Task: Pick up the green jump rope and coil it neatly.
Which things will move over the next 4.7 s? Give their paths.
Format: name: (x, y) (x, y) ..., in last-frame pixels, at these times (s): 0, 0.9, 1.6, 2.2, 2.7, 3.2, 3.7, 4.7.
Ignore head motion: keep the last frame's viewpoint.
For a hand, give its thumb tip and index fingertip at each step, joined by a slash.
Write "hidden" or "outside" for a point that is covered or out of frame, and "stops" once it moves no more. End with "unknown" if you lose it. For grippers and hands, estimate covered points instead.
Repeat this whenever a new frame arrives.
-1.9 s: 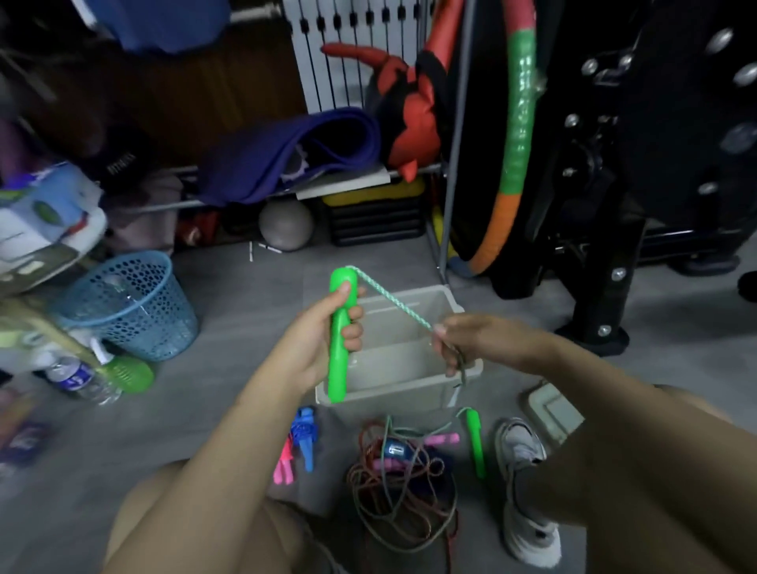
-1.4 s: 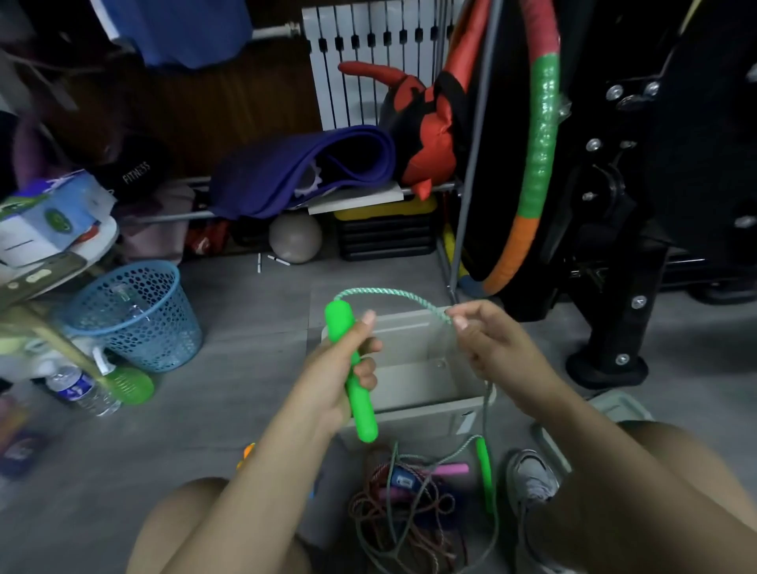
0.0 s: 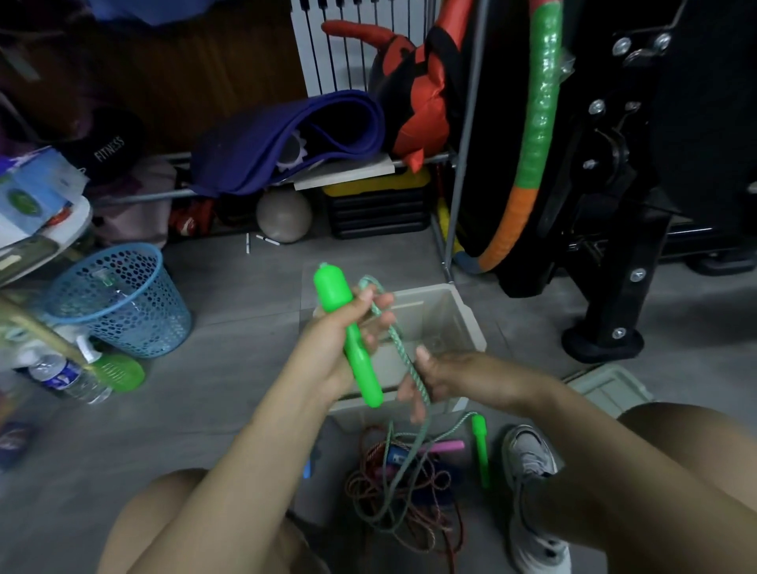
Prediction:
green jump rope: (352, 335) (373, 342) (399, 342) (350, 332) (398, 346) (375, 346) (338, 353) (358, 329)
left hand: (373, 291)/(374, 289) (395, 301)/(407, 304) (429, 358)/(432, 340) (363, 284)/(365, 288) (427, 360)/(427, 340) (395, 302)/(401, 305) (372, 322)/(374, 322) (390, 327)/(389, 319)
right hand: (413, 351)/(399, 393) (418, 327)/(380, 369) (448, 284)/(437, 299) (407, 359)/(399, 389) (440, 284)/(434, 302) (413, 341)/(395, 352) (445, 311)/(436, 322) (444, 294)/(434, 313)

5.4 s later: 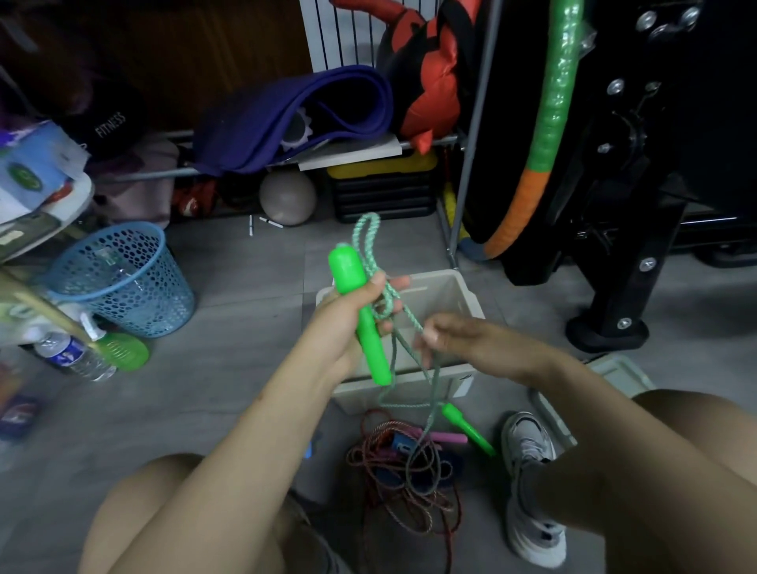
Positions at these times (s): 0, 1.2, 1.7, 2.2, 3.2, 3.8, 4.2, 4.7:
green jump rope: (364, 315) (366, 313) (345, 306) (424, 380) (424, 374) (436, 338) (419, 329) (409, 323)
left hand: (387, 275)/(389, 275) (385, 271)/(385, 275) (371, 312)/(370, 310) (447, 353)/(459, 347) (447, 354)/(454, 366) (445, 320)/(469, 349) (438, 336)/(454, 345) (429, 323)/(457, 335)
right hand: (422, 333)/(418, 354) (425, 337)/(418, 373) (446, 359)/(449, 371) (457, 290)/(448, 299) (411, 322)/(407, 321) (436, 280)/(430, 292) (447, 265)/(436, 311) (459, 268)/(425, 264)

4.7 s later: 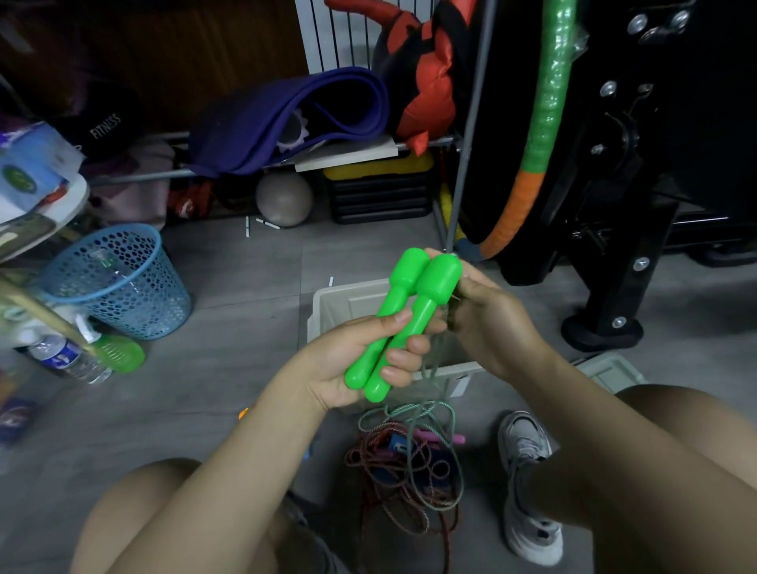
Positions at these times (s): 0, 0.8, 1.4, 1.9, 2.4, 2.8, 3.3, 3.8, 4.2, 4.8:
green jump rope: (406, 323) (400, 319) (394, 313) (390, 300) (398, 297) (407, 321) (425, 379) (418, 390) (423, 393) (391, 373)
left hand: (425, 322)/(453, 335) (411, 305)/(439, 311) (403, 299)/(431, 307) (404, 301)/(418, 306) (406, 313)/(405, 299) (428, 347)/(407, 335) (431, 394)/(407, 414) (424, 402)/(398, 425) (427, 417)/(404, 429) (397, 394)/(372, 408)
right hand: (455, 268)/(421, 264) (440, 289)/(434, 291) (422, 302)/(432, 301) (431, 305)/(419, 327) (430, 304)/(443, 342) (416, 334)/(440, 349) (425, 353)/(411, 337) (428, 380)/(413, 363) (413, 361)/(410, 346) (424, 305)/(390, 345)

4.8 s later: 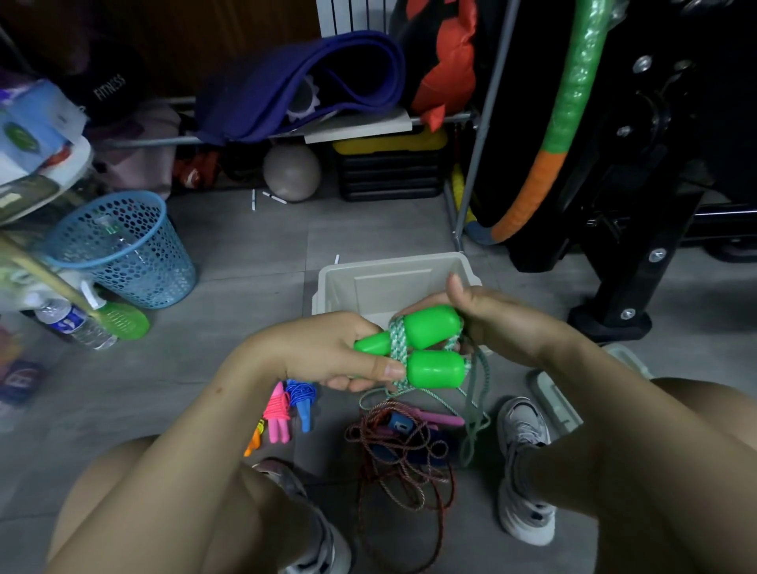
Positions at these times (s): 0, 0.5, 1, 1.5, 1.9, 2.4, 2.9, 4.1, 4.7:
green jump rope: (400, 352) (393, 295) (392, 282) (383, 268) (385, 276) (397, 298) (429, 361) (424, 369) (409, 332)
left hand: (405, 373)/(378, 386) (405, 305)/(387, 332) (396, 281)/(396, 292) (392, 266)/(388, 281) (399, 284)/(390, 286) (406, 332)/(405, 285) (438, 368)/(409, 374) (421, 396)/(392, 382) (411, 360)/(405, 314)
right hand: (439, 282)/(399, 323) (403, 328)/(406, 305) (419, 304)/(421, 315) (404, 307)/(394, 319) (411, 303)/(412, 315) (400, 306)/(438, 332) (420, 348)/(423, 319) (410, 335)/(418, 322) (467, 285)/(406, 322)

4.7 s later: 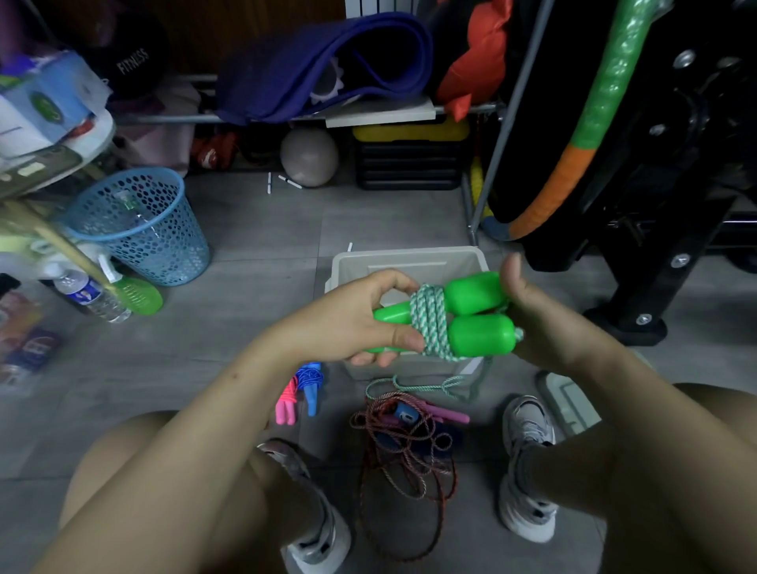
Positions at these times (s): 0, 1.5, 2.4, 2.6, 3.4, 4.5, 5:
green jump rope: (432, 321) (409, 269) (457, 365) (449, 364) (437, 357) (412, 268) (411, 271)
left hand: (432, 349)/(427, 303) (407, 276)/(402, 270) (454, 376)/(429, 378) (445, 368)/(430, 371) (425, 370)/(439, 272) (407, 269)/(405, 289) (409, 274)/(404, 282)
right hand: (499, 275)/(429, 310) (427, 303)/(430, 324) (443, 327)/(437, 317) (445, 346)/(440, 326) (439, 297)/(421, 319) (405, 310)/(405, 312) (417, 304)/(414, 335)

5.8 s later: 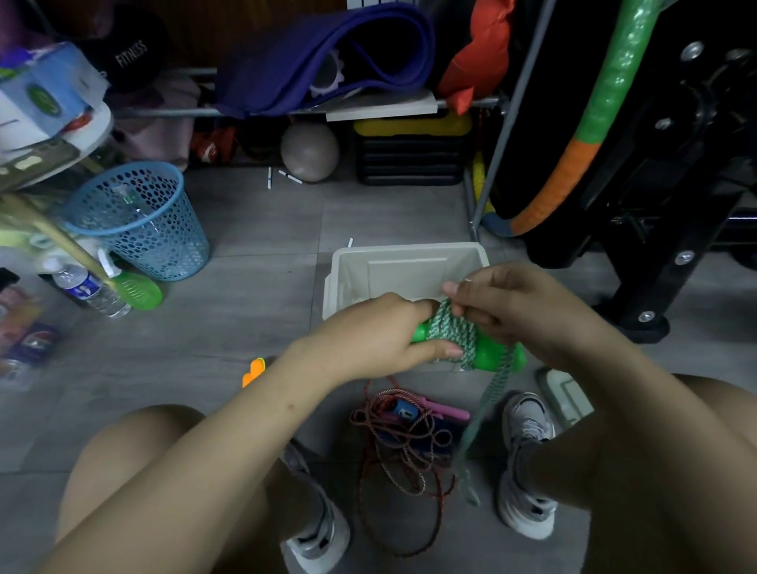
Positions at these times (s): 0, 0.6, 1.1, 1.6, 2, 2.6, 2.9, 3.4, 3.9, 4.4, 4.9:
green jump rope: (453, 337) (447, 351) (450, 355) (426, 317) (421, 313) (423, 286) (424, 279) (408, 289) (438, 320) (437, 340) (428, 357)
left hand: (461, 348)/(424, 333) (449, 361)/(410, 351) (450, 366)/(455, 268) (416, 305)/(436, 282) (410, 294)/(433, 277) (409, 271)/(418, 260) (410, 266)/(412, 291) (413, 288)/(398, 280) (457, 347)/(431, 307) (448, 352)/(427, 332) (437, 367)/(435, 343)
right hand: (438, 284)/(455, 317) (438, 321)/(442, 314) (444, 323)/(450, 310) (517, 271)/(427, 299) (504, 300)/(432, 293) (409, 319)/(403, 311) (410, 306)/(426, 328) (442, 304)/(454, 312) (437, 287)/(443, 301) (444, 327)/(442, 308) (424, 316)/(438, 300)

